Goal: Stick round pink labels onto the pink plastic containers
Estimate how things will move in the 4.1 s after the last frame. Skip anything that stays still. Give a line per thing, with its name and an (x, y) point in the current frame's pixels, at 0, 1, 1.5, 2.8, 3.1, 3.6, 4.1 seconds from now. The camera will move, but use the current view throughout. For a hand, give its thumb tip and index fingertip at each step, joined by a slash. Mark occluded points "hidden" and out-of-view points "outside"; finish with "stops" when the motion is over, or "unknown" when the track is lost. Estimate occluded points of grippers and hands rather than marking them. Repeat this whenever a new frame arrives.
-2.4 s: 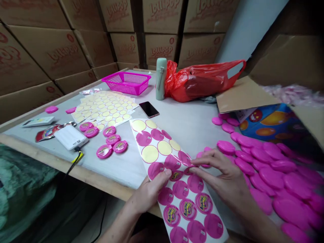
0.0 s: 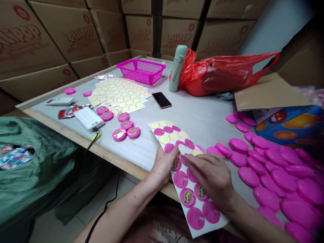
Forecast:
sheet of round pink labels: (184, 173) (184, 168) (195, 170) (188, 161) (164, 112) (162, 115) (162, 115)
round pink plastic container: (218, 149) (218, 149) (218, 149) (218, 149) (218, 149) (202, 150) (222, 175)
round pink label: hidden hidden hidden hidden (287, 114) (279, 115) (245, 123)
round pink label: hidden hidden hidden hidden (244, 127) (244, 126) (220, 132)
round pink label: hidden hidden hidden hidden (228, 139) (231, 138) (212, 146)
left hand: (185, 145)/(182, 140) (182, 142)/(179, 137) (191, 147)/(194, 144) (185, 143)/(181, 138) (150, 102)/(142, 101) (204, 163)/(201, 150) (218, 188)/(212, 163)
right hand: (191, 162)/(185, 156) (195, 164)/(192, 156) (193, 162)/(199, 145) (193, 166)/(195, 156) (231, 145)/(295, 118) (237, 140)/(279, 116) (222, 147)/(248, 126)

